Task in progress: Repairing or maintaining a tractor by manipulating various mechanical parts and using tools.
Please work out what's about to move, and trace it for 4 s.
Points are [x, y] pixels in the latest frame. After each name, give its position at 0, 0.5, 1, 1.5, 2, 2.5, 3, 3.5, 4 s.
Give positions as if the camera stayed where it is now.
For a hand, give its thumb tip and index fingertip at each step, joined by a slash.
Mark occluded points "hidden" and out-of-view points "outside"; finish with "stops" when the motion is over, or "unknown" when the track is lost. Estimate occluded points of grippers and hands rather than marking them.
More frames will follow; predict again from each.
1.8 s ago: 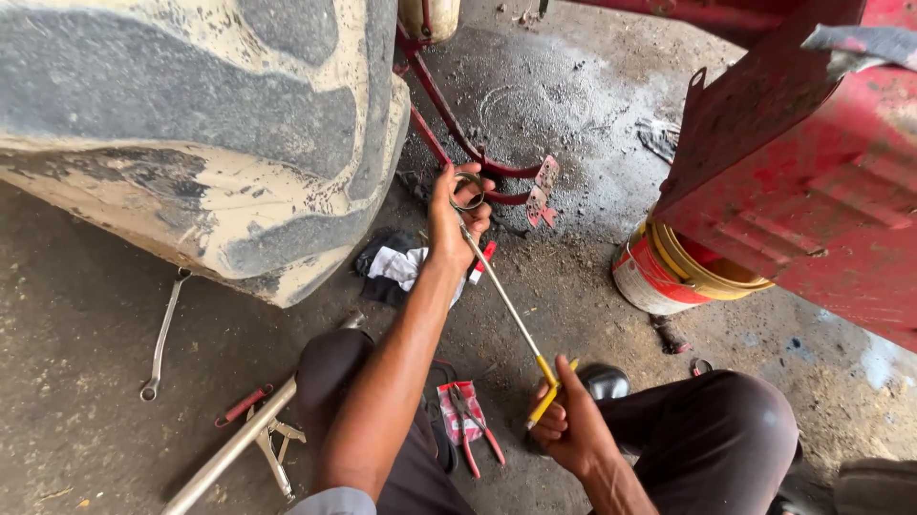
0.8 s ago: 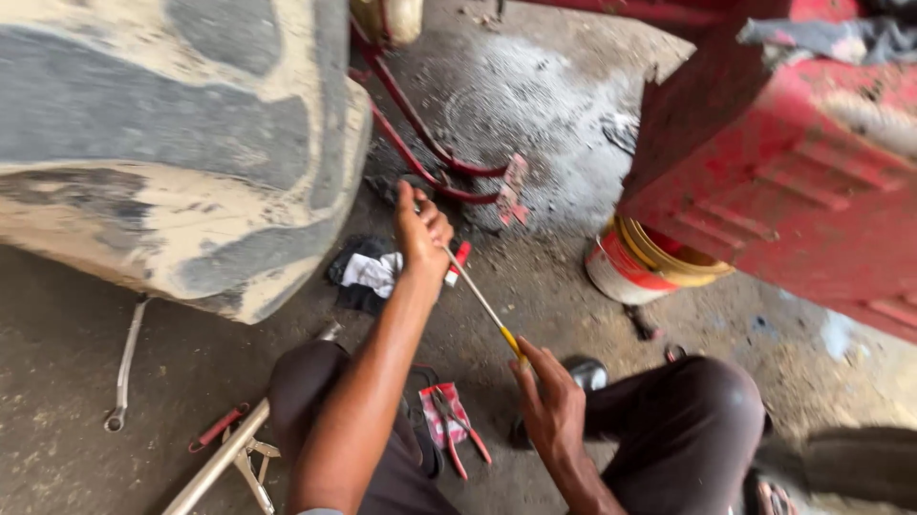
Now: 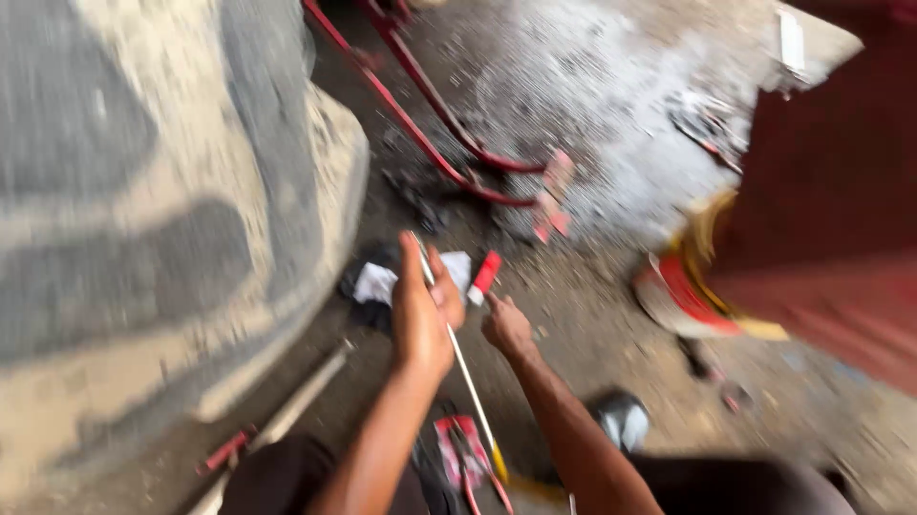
T-handle socket wrench with yellow handle: [470, 383] [447, 355] [493, 340] [504, 363] [505, 368] [527, 358] [517, 359] [512, 362] [510, 382]
metal hose clamp: [427, 266] [421, 273] [411, 231] [412, 242] [416, 244] [432, 242] [418, 226] [412, 230] [424, 235]
red and white sealant tube: [486, 275] [498, 241] [472, 299] stops
left hand: [398, 240]/[438, 261] [405, 249]/[434, 272] [378, 209]/[414, 229] [369, 215]/[412, 244] [380, 215]/[417, 243] [395, 207]/[441, 247] [384, 216]/[405, 190] [369, 205]/[408, 205] [380, 201]/[421, 208]
right hand: [489, 318]/[486, 293] [496, 275]/[493, 272] [551, 302]/[535, 286] [589, 431]/[577, 399] [574, 463]/[608, 407] [603, 431]/[543, 444] [582, 435]/[568, 408] [624, 445]/[603, 414] [597, 439]/[573, 470]

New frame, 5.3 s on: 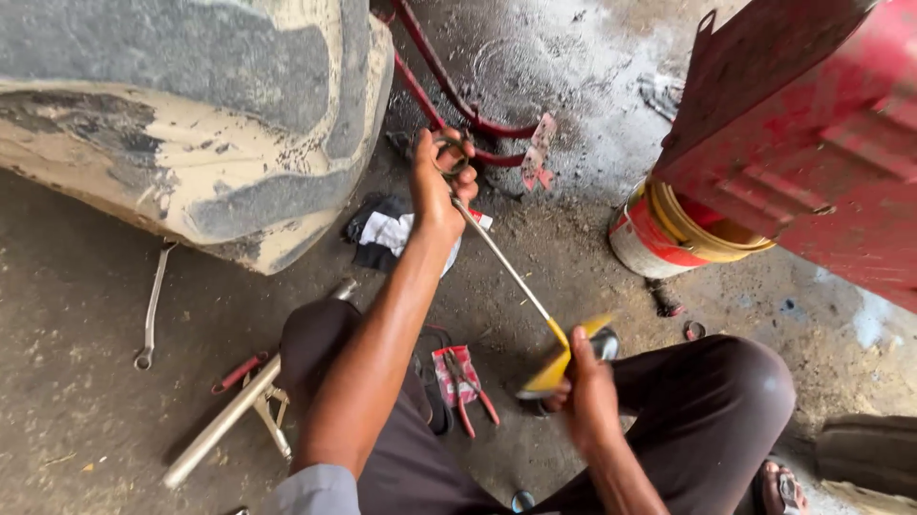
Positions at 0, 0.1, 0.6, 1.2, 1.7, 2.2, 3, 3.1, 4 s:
T-handle socket wrench with yellow handle: [516, 276] [507, 279] [511, 278] [487, 295] [509, 288] [513, 272] [494, 287] [496, 282] [381, 243]
metal hose clamp: [451, 157] [453, 150] [459, 151] [437, 172] [448, 167] [452, 161] [442, 168] [439, 162] [376, 201]
left hand: [423, 132]/[450, 139] [423, 126]/[451, 135] [432, 122]/[460, 132] [409, 135]/[437, 146] [416, 140]/[443, 147] [425, 135]/[451, 144] [412, 129]/[443, 143] [409, 127]/[440, 140] [348, 154]/[382, 173]
right hand: [580, 330]/[553, 358] [562, 337]/[553, 371] [566, 340]/[559, 374] [552, 341]/[549, 342] [553, 343]/[524, 377] [582, 335]/[561, 363] [560, 347]/[537, 353] [554, 347]/[529, 360] unknown

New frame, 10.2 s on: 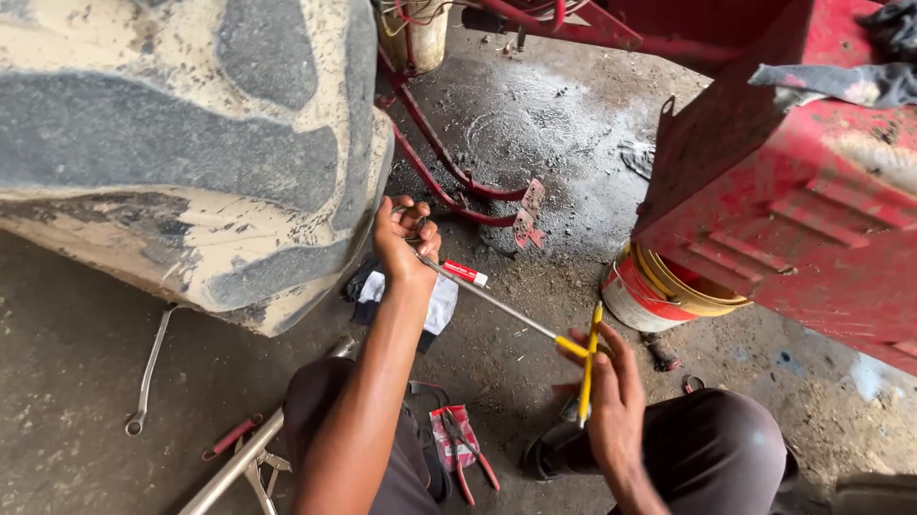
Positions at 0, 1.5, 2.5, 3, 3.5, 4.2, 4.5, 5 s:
T-handle socket wrench with yellow handle: [513, 312] [528, 319] [536, 304] [526, 308] [522, 313] [524, 316] [519, 320] [509, 323]
metal hose clamp: [414, 229] [438, 233] [432, 233] [433, 229] [428, 235] stops
left hand: [385, 199]/[408, 207] [408, 209]/[439, 217] [404, 211]/[432, 217] [400, 204]/[436, 210] [401, 209]/[432, 218] [396, 219]/[425, 225] [389, 216]/[419, 223] [396, 214]/[426, 223]
right hand: [596, 356]/[602, 321] [614, 352]/[594, 370] [627, 341]/[633, 310] [617, 351]/[620, 345] [614, 354]/[597, 372] [616, 344]/[606, 342] [609, 349]/[598, 366] [561, 382]/[572, 356]

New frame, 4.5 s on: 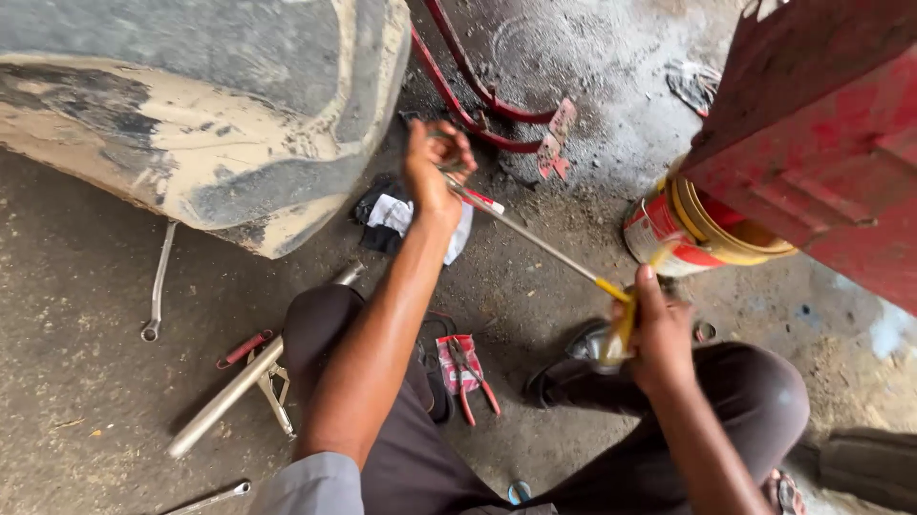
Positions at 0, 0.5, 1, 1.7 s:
T-handle socket wrench with yellow handle: [545, 246] [535, 248] [532, 251] [470, 215]
metal hose clamp: [444, 152] [448, 150] [457, 158] [466, 180]
left hand: [409, 123]/[442, 132] [417, 119]/[450, 132] [426, 120]/[450, 140] [457, 153]/[468, 147]
right hand: [639, 283]/[623, 301] [586, 313]/[599, 287] [603, 299]/[588, 315] [481, 319]/[490, 322]

